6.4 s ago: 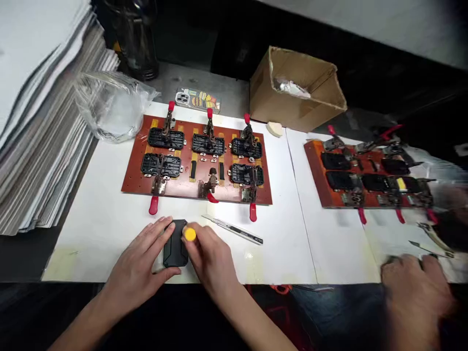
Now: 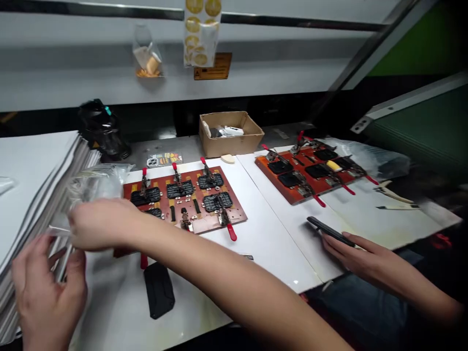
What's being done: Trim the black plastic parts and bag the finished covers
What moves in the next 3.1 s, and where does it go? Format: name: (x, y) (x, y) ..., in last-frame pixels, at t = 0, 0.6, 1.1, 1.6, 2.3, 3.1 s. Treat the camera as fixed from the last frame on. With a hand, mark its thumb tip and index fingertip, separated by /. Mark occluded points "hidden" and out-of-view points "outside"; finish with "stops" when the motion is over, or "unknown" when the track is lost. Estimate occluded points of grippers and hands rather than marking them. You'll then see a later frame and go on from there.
black plastic cover: (159, 290) (159, 290) (159, 290) (159, 290) (165, 291) (123, 324)
small clear plastic bag: (64, 239) (155, 310) (144, 315) (142, 314) (123, 302) (123, 316)
left hand: (84, 246)/(58, 222) (148, 290)/(144, 310) (144, 297)/(144, 328) (135, 302)/(135, 331) (117, 303)/(112, 326) (125, 326)/(126, 350)
right hand: (75, 245)/(85, 248) (156, 296)/(164, 305) (132, 315)/(137, 335) (150, 307)/(161, 317) (166, 291)/(163, 265) (139, 334)/(146, 326)

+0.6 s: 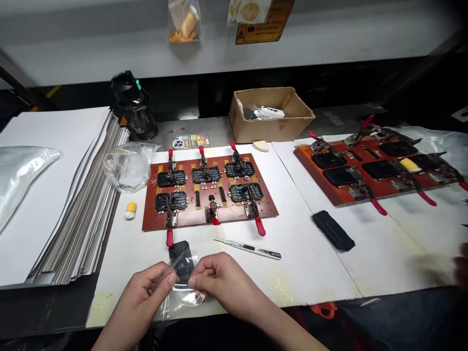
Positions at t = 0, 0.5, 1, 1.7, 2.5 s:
black plastic cover: (181, 260) (181, 260) (181, 260) (187, 272) (152, 293)
small clear plastic bag: (181, 290) (172, 294) (169, 290) (150, 273) (153, 288)
left hand: (176, 271)/(170, 287) (173, 277)/(172, 304) (164, 279)/(162, 303) (145, 273)/(142, 291) (155, 298)/(157, 318)
right hand: (183, 279)/(190, 287) (164, 293)/(166, 309) (177, 286)/(187, 297) (190, 273)/(188, 248) (167, 307)/(174, 302)

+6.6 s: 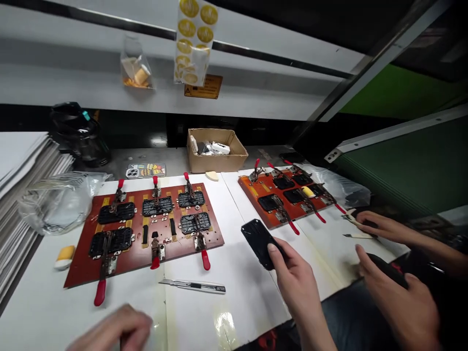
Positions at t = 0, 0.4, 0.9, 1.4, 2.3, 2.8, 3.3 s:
black plastic cover: (262, 243) (154, 229) (159, 229) stops
black plastic cover: (111, 242) (111, 242) (111, 242) (111, 242) (115, 242) (99, 237) (93, 342)
right hand: (265, 242)/(261, 237) (159, 219)/(158, 215) (151, 243)/(164, 277) (160, 276)/(166, 290) (38, 313)/(34, 336) (89, 331)/(92, 319) (217, 225)/(223, 229)

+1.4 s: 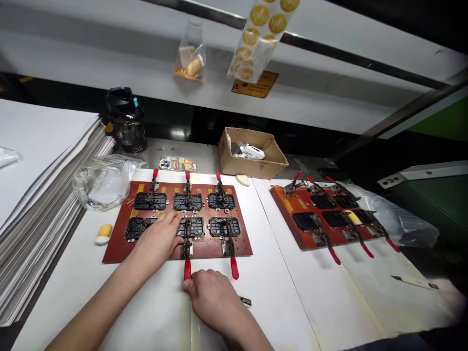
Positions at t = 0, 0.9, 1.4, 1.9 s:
black plastic cover: (140, 229) (146, 231) (135, 225) (123, 324)
left hand: (181, 233)/(187, 219) (133, 236)/(142, 217) (126, 231)/(131, 212) (110, 328)/(125, 288)
right hand: (189, 278)/(192, 291) (104, 300)/(92, 316) (128, 317)/(127, 304) (250, 237)/(254, 242)

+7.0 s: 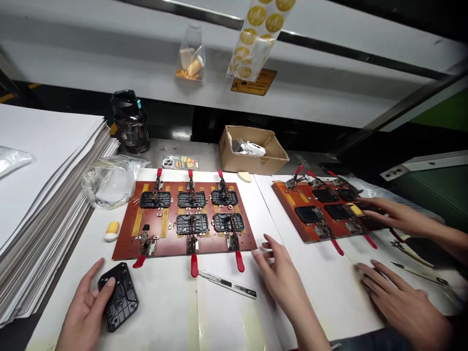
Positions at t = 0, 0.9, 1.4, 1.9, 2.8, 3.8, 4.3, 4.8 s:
black plastic cover: (118, 295) (145, 327) outside (170, 319) (174, 315) (171, 316) (169, 317) (164, 313)
silver utility knife: (228, 285) (220, 285) (221, 304) (202, 328) (178, 339) (176, 340) (213, 278) (228, 271)
right hand: (256, 247)/(262, 235) (230, 290)/(222, 282) (229, 305)/(226, 307) (195, 341)/outside (172, 341)/outside (163, 342)/outside (209, 285)/(209, 309) (212, 268)/(210, 266)

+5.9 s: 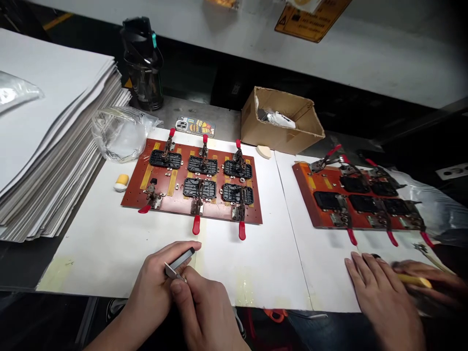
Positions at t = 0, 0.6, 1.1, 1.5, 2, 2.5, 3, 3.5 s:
black plastic cover: (181, 261) (178, 259) (177, 260) (177, 259) (176, 263) (175, 265) (175, 268) (186, 247)
silver utility knife: (180, 278) (178, 275) (179, 273) (183, 269) (182, 270) (179, 275) (206, 251) (223, 261)
left hand: (185, 263)/(197, 244) (181, 261)/(196, 244) (177, 264)/(196, 246) (175, 260)/(194, 242) (176, 261)/(194, 247) (173, 261)/(191, 246) (171, 262)/(194, 251) (158, 241)/(157, 217)
right hand: (173, 278)/(174, 298) (174, 280)/(172, 303) (179, 274)/(179, 301) (184, 268)/(195, 297) (179, 269)/(188, 297) (179, 273)/(192, 303) (205, 256)/(207, 278) (203, 254)/(209, 247)

